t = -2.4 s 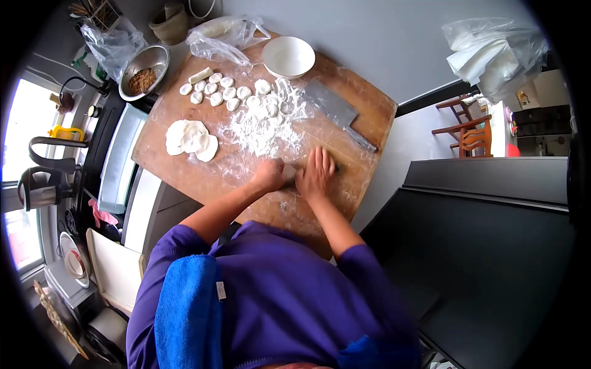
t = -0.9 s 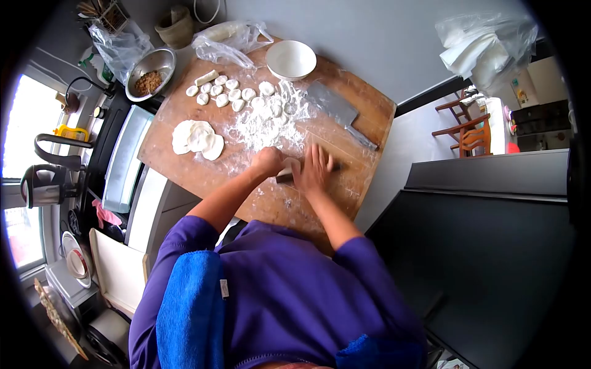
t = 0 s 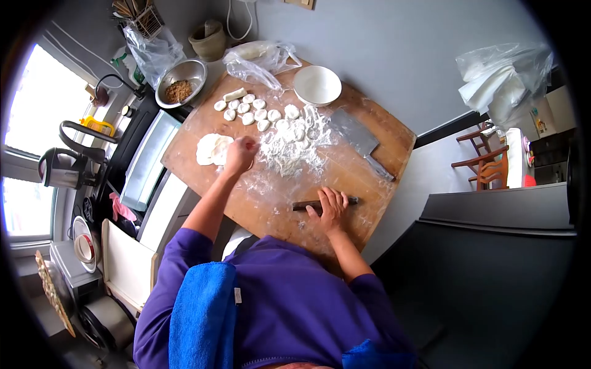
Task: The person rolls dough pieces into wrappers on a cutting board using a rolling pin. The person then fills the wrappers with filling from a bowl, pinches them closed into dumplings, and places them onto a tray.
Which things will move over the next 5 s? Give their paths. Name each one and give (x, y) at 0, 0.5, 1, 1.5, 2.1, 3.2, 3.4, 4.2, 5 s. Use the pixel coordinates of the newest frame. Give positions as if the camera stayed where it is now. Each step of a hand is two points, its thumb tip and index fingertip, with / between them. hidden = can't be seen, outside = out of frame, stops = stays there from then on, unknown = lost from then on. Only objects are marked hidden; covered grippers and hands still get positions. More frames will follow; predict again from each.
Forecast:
dark wooden rolling pin: (325, 203) (331, 203) (334, 201) (335, 199) (332, 188) (333, 207) (332, 191) (332, 198) (326, 217)
round white dough wrapper: (227, 154) (240, 160) stops
round white dough wrapper: hidden (300, 136) (305, 147) (309, 192) (312, 184) (308, 191) (311, 189) (313, 192) (288, 184)
left hand: (258, 147)/(254, 144) (293, 141)/(297, 135) (308, 147)/(309, 145) (309, 188)/(310, 184) (311, 182)/(308, 180) (303, 187)/(297, 186) (311, 183)/(303, 184) (309, 192)/(305, 193) (283, 187)/(282, 183)

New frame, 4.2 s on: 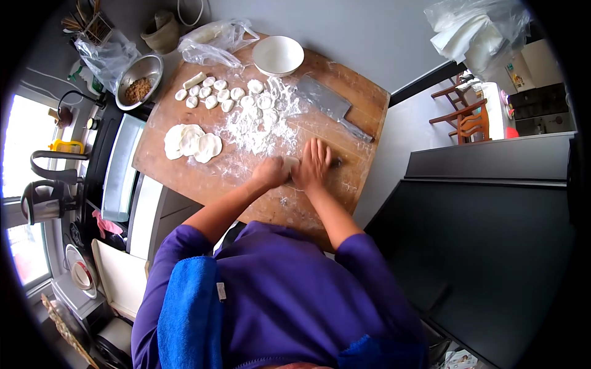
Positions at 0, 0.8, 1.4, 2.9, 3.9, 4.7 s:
dark wooden rolling pin: (310, 168) (310, 187) (313, 163) (286, 171) stops
round white dough wrapper: (290, 165) (263, 162) (210, 160) (140, 310) (114, 285) (109, 289)
left hand: (286, 166)/(282, 168) (258, 165)/(256, 162) (206, 164)/(207, 159) (136, 312)/(135, 304) (108, 286)/(109, 277) (103, 291)/(104, 282)
right hand: (297, 161)/(311, 141) (299, 196)/(307, 177) (275, 162)/(276, 143) (127, 146)/(134, 142) outside unknown

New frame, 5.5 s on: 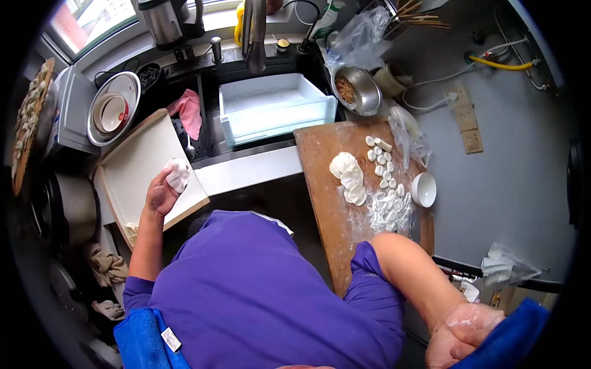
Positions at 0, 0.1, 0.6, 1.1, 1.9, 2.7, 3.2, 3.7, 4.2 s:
round white dough wrapper: (178, 174) (180, 174) (183, 186) (180, 207) (174, 233) (213, 210) stops
steel bowl of filling: (356, 90) (356, 90) (356, 90) (374, 93) (244, 174) (234, 171) stops
small metal spoon: hidden hidden hidden hidden hidden (239, 188) (223, 184) (225, 188) (224, 197)
left hand: (169, 168)/(179, 162) (172, 167)/(182, 161) (174, 181)/(180, 173) (170, 199)/(177, 193) (167, 228)/(175, 222) (207, 203)/(215, 199) stops
right hand: outside (456, 352)/(442, 340) (360, 107)/(358, 111) (378, 120)/(378, 122) (266, 197)/(269, 200) (245, 185)/(249, 185) (223, 184)/(226, 183) (224, 190)/(224, 189) (224, 196)/(225, 196)

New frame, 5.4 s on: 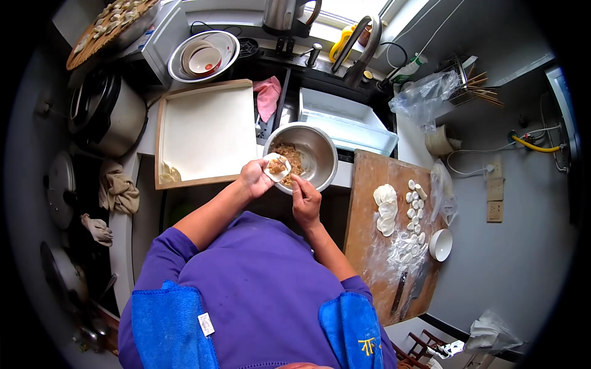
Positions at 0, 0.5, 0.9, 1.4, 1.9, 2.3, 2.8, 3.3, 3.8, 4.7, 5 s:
round white dough wrapper: (276, 167) (269, 171) (260, 164) (270, 166) (266, 166) (263, 168) (272, 170) (279, 174) (277, 172) (269, 212) (266, 222)
small metal spoon: (287, 175) (288, 177) (280, 173) (275, 172) (280, 177) (289, 173) hidden hidden hidden (288, 173) (288, 173)
left hand: (267, 159)/(281, 156) (259, 163)/(273, 161) (249, 158)/(263, 153) (257, 160)/(271, 156) (253, 160)/(267, 156) (253, 158)/(266, 155) (263, 166)/(279, 165) (281, 179)/(287, 174) (277, 181)/(286, 165) (277, 232)/(276, 219) (272, 237)/(280, 229)
right hand: (296, 184)/(294, 177) (293, 184)/(292, 178) (286, 180)/(284, 174) (282, 186)/(281, 177) (284, 184)/(284, 175) (287, 176)/(291, 176) (277, 179)/(280, 176) (287, 169)/(290, 166) (293, 178)/(282, 157) (279, 215)/(266, 188) (274, 221)/(253, 202)

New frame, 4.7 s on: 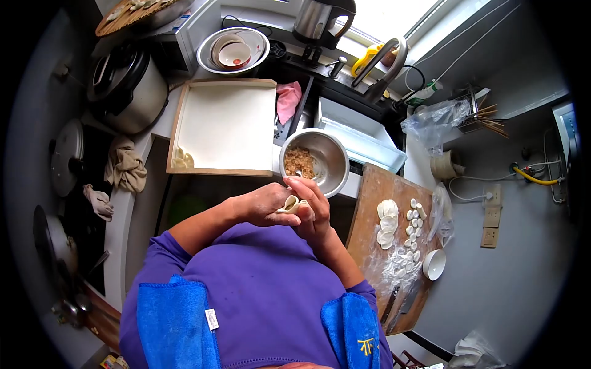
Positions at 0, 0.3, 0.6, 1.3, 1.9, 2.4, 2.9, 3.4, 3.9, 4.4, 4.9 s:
round white dough wrapper: (385, 239) (385, 239) (385, 239) (385, 239) (385, 239) (385, 239) (385, 239) (379, 232) (383, 240) (380, 201) (254, 180)
round white dough wrapper: (291, 205) (290, 213) (290, 214) (249, 197) (187, 148) stops
left hand: (296, 225)/(294, 213) (296, 226)/(300, 222) (296, 214)/(292, 219) (244, 177)/(259, 199) (183, 194)/(191, 197) (201, 182)/(208, 187) (265, 180)/(268, 186) (269, 187)/(272, 192) (254, 184)/(258, 190) (285, 182)/(287, 191) (257, 175)/(262, 173)
right hand: (304, 207)/(292, 181) (298, 212)/(279, 192) (301, 208)/(280, 187) (251, 184)/(235, 178) (187, 147)/(189, 145) (221, 158)/(225, 151) (395, 228)/(401, 224) (379, 233)/(386, 233) (386, 241)/(388, 241) (382, 205)/(386, 202) (316, 176)/(320, 178)

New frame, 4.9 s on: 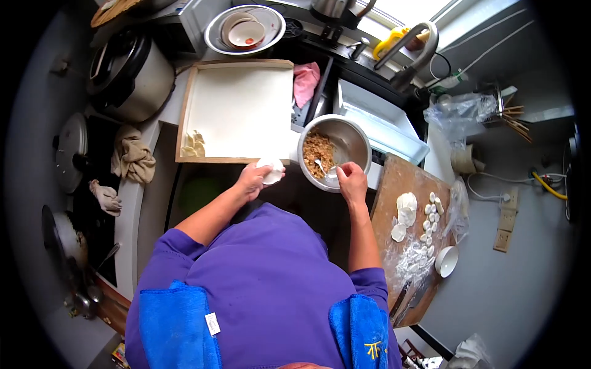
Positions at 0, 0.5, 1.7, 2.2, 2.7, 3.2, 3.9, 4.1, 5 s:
round white dough wrapper: (271, 171) (297, 175) (295, 173) (283, 155) (315, 147) (304, 154) (316, 166) (322, 169) (312, 201)
small metal spoon: (320, 166) (326, 167) (321, 165) (319, 163) (316, 152) (323, 162) hidden hidden hidden
left hand: (274, 166)/(278, 163) (300, 169)/(306, 172) (297, 166)/(302, 168) (277, 144)/(286, 144) (304, 140)/(316, 139) (296, 143)/(308, 143) (308, 160)/(319, 164) (314, 157)/(326, 166) (323, 221)/(320, 206)
right hand: (337, 169)/(341, 170) (329, 169)/(329, 170) (323, 163)/(320, 166) (321, 162)/(317, 163) (324, 168)/(324, 159) (326, 170)/(329, 169) (322, 166)/(322, 165) (329, 163)/(329, 161) (322, 206)/(322, 177)

